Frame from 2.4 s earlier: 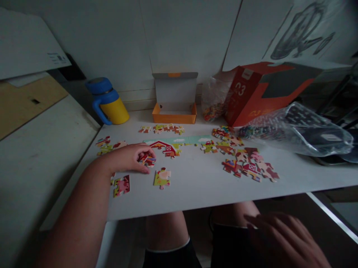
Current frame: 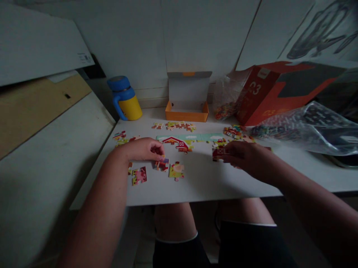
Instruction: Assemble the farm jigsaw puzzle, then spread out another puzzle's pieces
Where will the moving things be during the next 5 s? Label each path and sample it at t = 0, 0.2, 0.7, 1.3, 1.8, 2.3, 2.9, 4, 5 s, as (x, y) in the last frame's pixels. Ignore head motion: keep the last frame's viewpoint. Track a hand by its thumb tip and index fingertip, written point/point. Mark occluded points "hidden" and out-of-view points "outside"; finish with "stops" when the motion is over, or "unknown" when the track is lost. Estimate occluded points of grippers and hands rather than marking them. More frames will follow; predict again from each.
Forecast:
red barn puzzle piece with white window: (219, 153) (183, 147) (159, 148) (161, 148) (160, 148) (160, 147) (162, 146) (163, 145) (161, 145)
red and blue puzzle piece: (162, 165) (162, 165) (162, 165) (162, 165) (161, 164) (161, 159) (160, 156) stops
left hand: (165, 161)/(162, 160) (163, 155)/(162, 150) (160, 142)/(162, 141) (160, 143)/(161, 142) (161, 144)/(161, 144) (160, 144)/(161, 144) (161, 149)/(162, 145) (159, 148)/(160, 145) (160, 149)/(159, 144)
right hand: (221, 156)/(224, 157) (186, 150)/(187, 149) (173, 148)/(172, 145) (172, 153)/(172, 154) (165, 172)/(168, 160) (165, 168)/(168, 157) (164, 163)/(164, 151) (166, 163)/(160, 155) (165, 161)/(163, 160)

